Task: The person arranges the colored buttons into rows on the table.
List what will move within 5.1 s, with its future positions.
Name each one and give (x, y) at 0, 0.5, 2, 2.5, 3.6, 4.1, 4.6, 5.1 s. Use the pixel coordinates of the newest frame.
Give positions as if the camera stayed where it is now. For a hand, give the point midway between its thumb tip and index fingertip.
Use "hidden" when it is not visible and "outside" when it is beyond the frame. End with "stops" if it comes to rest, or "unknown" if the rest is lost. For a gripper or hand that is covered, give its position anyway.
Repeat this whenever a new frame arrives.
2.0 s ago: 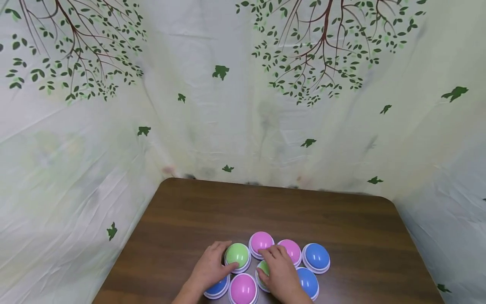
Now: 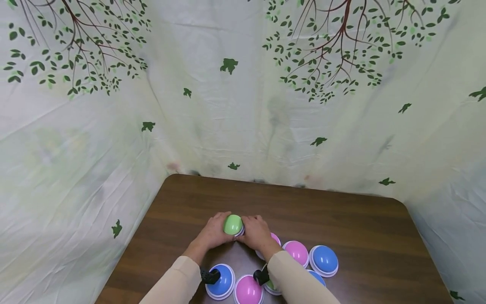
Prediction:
pink dome button with white base: (273, 241) (266, 245) (267, 233) stops
pink dome button with white base: (295, 254) (295, 254) (292, 254) (297, 255) (304, 236) stops
left hand: (227, 225) (248, 238) (271, 236) (286, 255) (293, 235) (294, 237) (298, 242) (311, 264)
right hand: (231, 228) (254, 242) (272, 239) (290, 254) (298, 236) (298, 238) (302, 238) (319, 258)

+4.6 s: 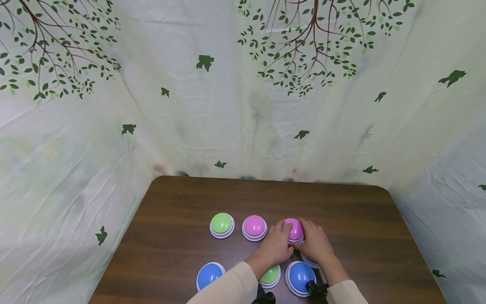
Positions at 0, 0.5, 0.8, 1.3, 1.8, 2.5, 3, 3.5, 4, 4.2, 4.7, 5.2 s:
blue dome button with white base: (311, 256) (315, 251) (316, 252) (331, 231) stops
blue dome button with white base: (210, 278) (210, 278) (210, 278) (210, 278) (210, 278) (211, 276) (210, 278) (215, 263) stops
pink dome button with white base: (240, 284) (240, 284) (240, 284) (240, 284) (240, 284) (239, 285) (237, 289) (235, 293) (235, 293) (235, 293) (235, 293) (239, 286)
left hand: (285, 236) (298, 256) (302, 258) (323, 242) (323, 246) (223, 277) (199, 283) (204, 268) (203, 266) (204, 266) (221, 293) (227, 291)
right hand: (289, 231) (306, 250) (309, 251) (324, 233) (324, 232) (235, 283) (210, 279) (212, 264) (212, 262) (213, 263) (237, 272) (245, 287)

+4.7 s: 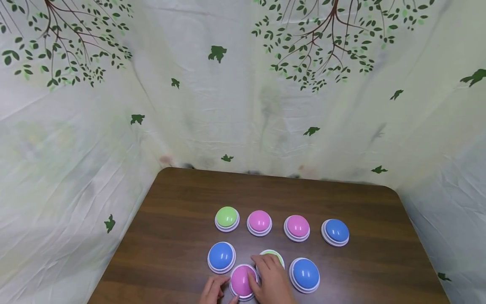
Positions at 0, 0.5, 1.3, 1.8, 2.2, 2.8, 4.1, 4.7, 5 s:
green dome button with white base: (271, 262) (271, 262) (268, 262) (258, 256) stops
blue dome button with white base: (305, 274) (305, 274) (305, 274) (305, 274) (305, 274) (305, 275) (298, 262) stops
pink dome button with white base: (244, 282) (245, 281) (243, 286) (243, 288) (243, 288) (243, 288) (239, 287) (240, 287) (242, 293)
left hand: (226, 287) (232, 285) (257, 263) (246, 260) (248, 259) (290, 274) (230, 291) (225, 292) (229, 296)
right hand: (242, 266) (250, 282) (265, 263) (254, 257) (255, 259) (298, 276) (241, 296) (237, 292) (240, 295)

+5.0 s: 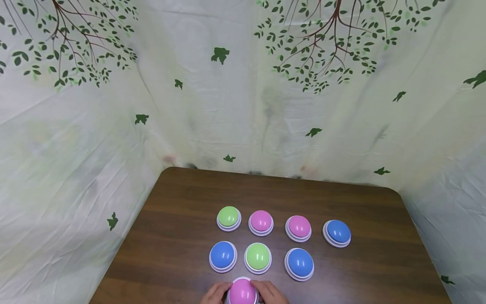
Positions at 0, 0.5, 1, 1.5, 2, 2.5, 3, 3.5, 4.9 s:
pink dome button with white base: (243, 293) (286, 299) (337, 281) (341, 271) stops
left hand: (230, 296) (272, 302) (322, 280) (322, 266) (325, 268) (295, 264) (214, 255) (215, 257) (224, 262)

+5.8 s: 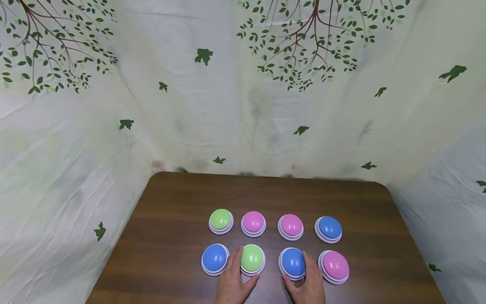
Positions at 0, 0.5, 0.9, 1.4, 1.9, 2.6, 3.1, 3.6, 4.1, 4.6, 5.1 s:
right hand: (287, 264) (321, 241) (321, 228) (322, 227) (283, 263) (286, 265) (287, 265) (318, 261) (328, 270) (328, 268) (334, 244)

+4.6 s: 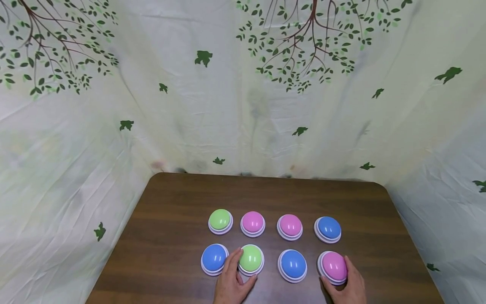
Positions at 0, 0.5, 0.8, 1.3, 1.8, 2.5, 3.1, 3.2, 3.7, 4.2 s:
left hand: (244, 263) (244, 263) (243, 263) (243, 263) (243, 263) (243, 263) (243, 264) (243, 264) (218, 264) unknown
right hand: (327, 267) (333, 244) (322, 228) (320, 228) (330, 246) (328, 265) stops

